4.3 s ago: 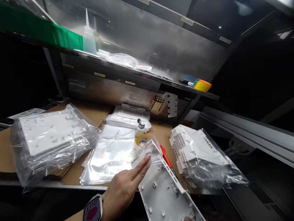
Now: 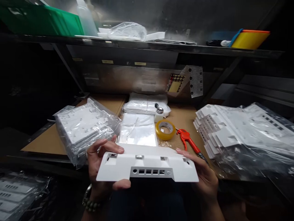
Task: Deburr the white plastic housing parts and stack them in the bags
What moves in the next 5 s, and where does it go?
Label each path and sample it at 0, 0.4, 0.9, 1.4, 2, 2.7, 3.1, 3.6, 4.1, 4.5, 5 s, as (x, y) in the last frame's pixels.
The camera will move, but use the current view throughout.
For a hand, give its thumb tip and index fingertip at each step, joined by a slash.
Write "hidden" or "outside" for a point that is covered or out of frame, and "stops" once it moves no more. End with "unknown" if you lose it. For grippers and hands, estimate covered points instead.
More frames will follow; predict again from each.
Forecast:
white plastic housing: (147, 166) (154, 163) (147, 151) (139, 156) (140, 158) (139, 162) (139, 161) (124, 149) (129, 151) stops
left hand: (128, 187)/(106, 139) (91, 153)/(112, 133) (116, 147)/(131, 140) (83, 157)/(109, 146) (86, 161)/(110, 148) (122, 171)/(126, 168) (121, 168)/(126, 166) (117, 158)/(115, 152) (127, 163)/(128, 153) stops
right hand: (185, 166)/(185, 155) (192, 170)/(192, 160) (188, 162)/(190, 148) (187, 174)/(180, 163) (186, 176)/(179, 165) (179, 165)/(175, 155) (182, 153)/(178, 147) (160, 126)/(162, 125) (164, 105)/(163, 104) (162, 109)/(162, 107) (162, 108)/(160, 110)

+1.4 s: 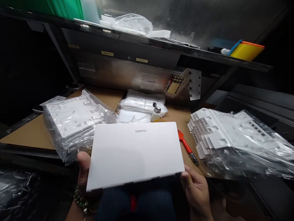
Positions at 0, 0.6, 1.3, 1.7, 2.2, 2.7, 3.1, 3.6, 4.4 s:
white plastic housing: (136, 153) (136, 156) (135, 160) (135, 159) (120, 146) (125, 149) stops
small white wipe: hidden hidden hidden hidden hidden (162, 107) (161, 108) (158, 109) (132, 142)
left hand: (75, 152)/(104, 142) (79, 156)/(106, 144) (117, 169)/(122, 165) (117, 166)/(122, 163) (113, 155)/(111, 149) (122, 161)/(123, 150) (121, 160)/(123, 149) (120, 160)/(123, 150) (123, 161)/(124, 151)
right hand: (180, 173)/(174, 162) (180, 175)/(174, 163) (173, 163)/(171, 154) (177, 152)/(173, 147) (156, 125)/(158, 125) (162, 105)/(161, 104) (160, 108)/(160, 107) (159, 108)/(157, 109) (136, 143)/(133, 140)

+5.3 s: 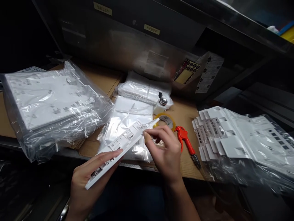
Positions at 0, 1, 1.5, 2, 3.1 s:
white plastic housing: (122, 149) (121, 146) (122, 142) (121, 141) (124, 137)
small white wipe: (144, 133) (149, 124) (131, 140) (171, 120) (157, 150)
left hand: (117, 162)/(119, 154) (118, 160)/(117, 151) (117, 158)/(118, 149) (115, 155)/(114, 147) (75, 152)/(95, 138)
right hand: (142, 139)/(139, 138) (149, 127)/(147, 127) (135, 142)/(130, 140) (174, 123)/(175, 116) (155, 157)/(152, 152)

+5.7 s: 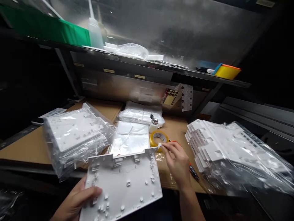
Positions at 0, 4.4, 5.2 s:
white plastic housing: (123, 184) (106, 218) (191, 185)
small white wipe: (160, 145) (157, 140) (157, 140)
left hand: (108, 190)/(100, 164) (96, 197)/(102, 195) (130, 166)/(126, 160)
right hand: (165, 149)/(161, 145) (163, 189)/(152, 182) (223, 201)/(210, 188)

